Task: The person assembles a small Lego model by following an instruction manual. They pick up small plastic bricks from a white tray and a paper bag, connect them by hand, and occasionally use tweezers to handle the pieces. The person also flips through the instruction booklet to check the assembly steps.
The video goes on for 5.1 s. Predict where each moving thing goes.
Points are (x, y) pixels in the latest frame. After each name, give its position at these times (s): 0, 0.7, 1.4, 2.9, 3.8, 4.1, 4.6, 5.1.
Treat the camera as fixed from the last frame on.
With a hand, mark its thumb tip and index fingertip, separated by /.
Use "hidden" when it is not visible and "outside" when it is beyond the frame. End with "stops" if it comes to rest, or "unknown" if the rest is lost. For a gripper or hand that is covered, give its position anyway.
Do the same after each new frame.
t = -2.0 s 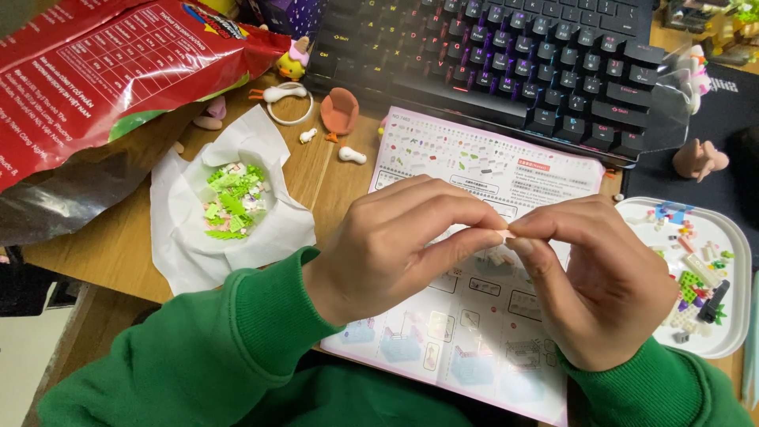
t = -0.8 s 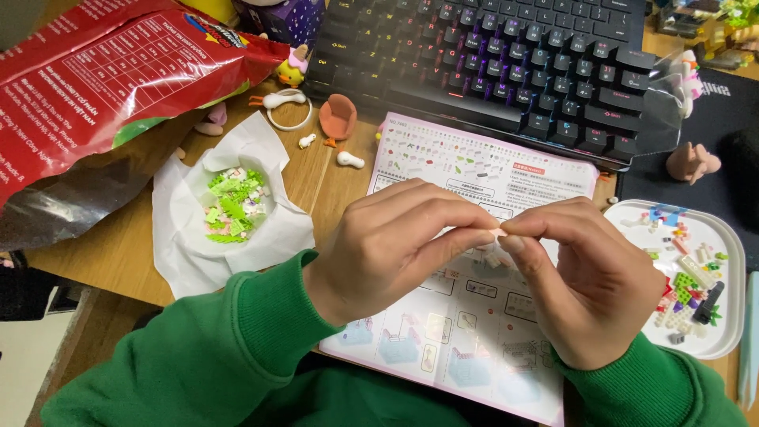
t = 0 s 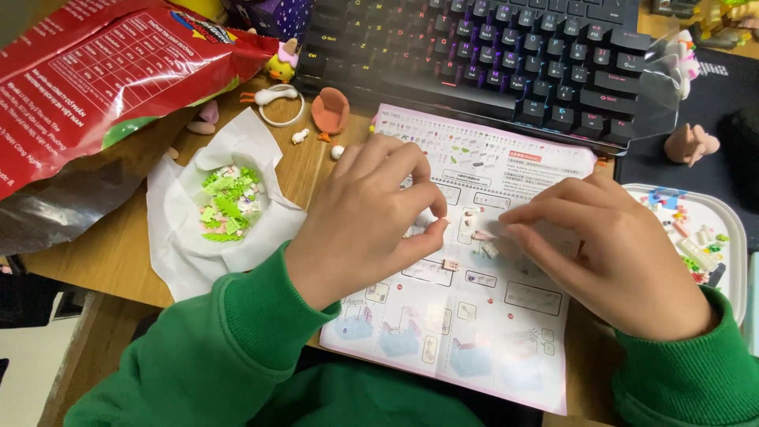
small pale pink brick piece: (447, 219) (469, 222) (513, 228) (510, 271) (514, 276) (516, 278) (520, 279) (511, 282)
tiny cream stud piece: (467, 222) (467, 222) (499, 214) (492, 238) (502, 252) (506, 257) (500, 261) (492, 258)
left hand: (441, 215)/(429, 215) (431, 212)/(425, 213) (493, 223)/(494, 201) (490, 239)/(477, 227) (497, 253)/(478, 239) (489, 262)/(498, 250) (491, 265)/(496, 251) (487, 262)/(487, 251)
right hand: (514, 236)/(502, 220) (478, 243)/(480, 230) (505, 217)/(499, 216) (496, 234)/(493, 235) (496, 246)/(494, 249) (511, 253)/(510, 259) (504, 258)/(499, 256) (499, 252)/(488, 253)

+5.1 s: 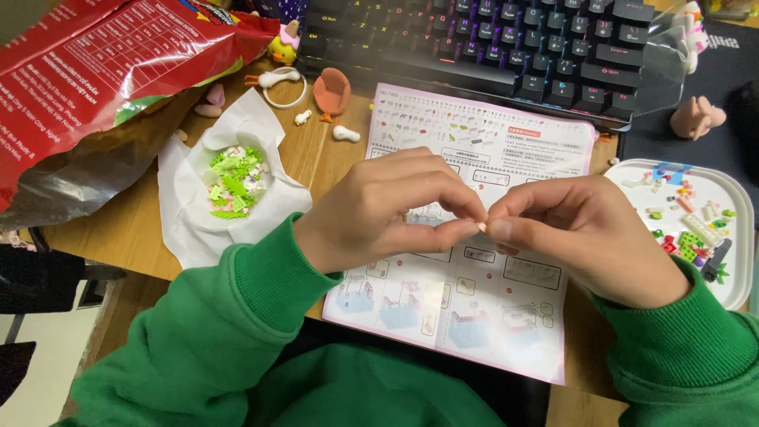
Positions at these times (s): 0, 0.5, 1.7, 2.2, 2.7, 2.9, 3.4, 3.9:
small pale pink brick piece: (482, 227) (469, 216) (458, 216) (450, 217) (444, 217) (444, 221) (435, 217) (435, 217)
left hand: (476, 229)/(476, 218) (467, 216)/(465, 210) (462, 215)/(467, 209) (422, 159)/(429, 158) (420, 159)/(422, 166) (419, 159)/(422, 165) (419, 156)/(419, 168) (341, 226)/(344, 210)
right hand: (493, 225)/(483, 227) (496, 217)/(475, 216) (492, 221)/(487, 206) (468, 216)/(472, 215) (465, 216)/(466, 214) (461, 224)/(467, 214) (455, 213)/(448, 185) (506, 238)/(499, 211)

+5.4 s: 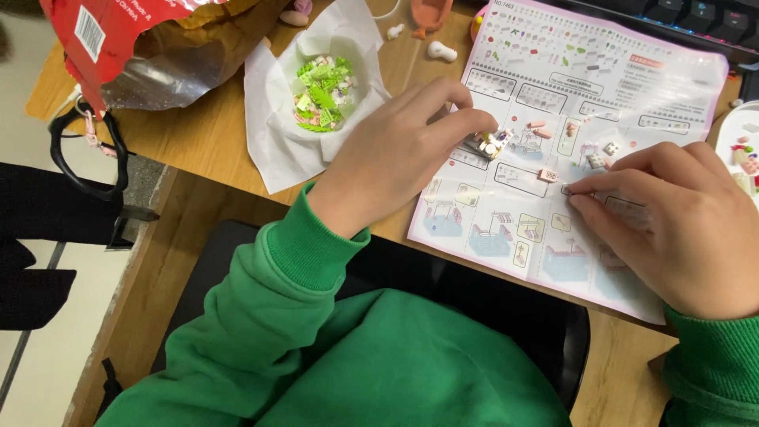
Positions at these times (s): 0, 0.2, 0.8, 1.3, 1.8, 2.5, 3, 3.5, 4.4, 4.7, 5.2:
partly built Lego model: (487, 142) (488, 147) (485, 160) (488, 178) (487, 178) (475, 175) (475, 179) (474, 184) (480, 184) (490, 179) (490, 179)
tiny purple stud piece: (566, 190) (567, 190) (566, 191) (566, 192) (514, 197) (496, 196) hidden hidden (513, 206) (601, 173) (572, 196)
left hand: (462, 128)/(484, 122) (459, 133)/(483, 128) (443, 165)/(485, 125) (475, 201)/(496, 168) (482, 208)/(512, 150) (475, 206)/(496, 166) (475, 207)/(500, 164) (474, 206)/(500, 163) (476, 207)/(500, 164) (478, 212)/(511, 150) (539, 215)/(550, 202)
right hand: (579, 198)/(582, 183) (582, 196)/(584, 184) (579, 201)/(583, 185) (577, 206)/(585, 187) (524, 205)/(525, 193) (508, 199)/(508, 194) (507, 198)/(506, 191) (526, 200)/(519, 190) (524, 212)/(522, 203) (609, 184)/(597, 168) (542, 206)/(520, 234)

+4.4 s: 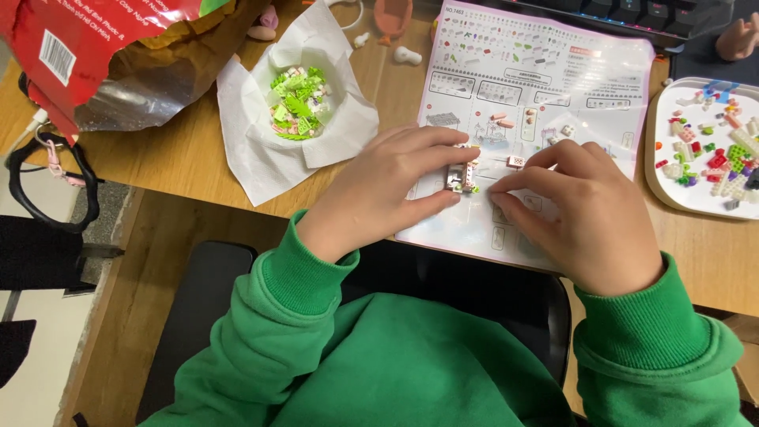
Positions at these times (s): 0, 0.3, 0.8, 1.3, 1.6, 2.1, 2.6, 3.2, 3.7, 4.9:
partly built Lego model: (463, 171) (473, 163) (473, 163) (473, 163) (473, 163) (473, 163) (453, 159) (442, 164) (446, 170) (466, 166)
tiny purple stud piece: (490, 193) (564, 151) (543, 173) (519, 199) (517, 204) (486, 182) (477, 184) hidden hidden hidden
left hand: (458, 196)/(474, 155) (461, 201)/(484, 140) (520, 188)/(528, 176) (522, 208)/(528, 185) (515, 215)/(526, 190) (458, 198)/(480, 135) (449, 191)/(469, 156) (447, 192)/(466, 158) (450, 194)/(469, 158) (457, 197)/(474, 154)
right hand: (501, 197)/(498, 189) (573, 160)/(560, 148) (519, 186)/(503, 213) (515, 197)/(516, 229) (512, 202)/(506, 211) (495, 187)/(491, 179) (487, 187)/(487, 179) (484, 181)/(485, 181) (517, 188)/(514, 177) (502, 197)/(502, 186)

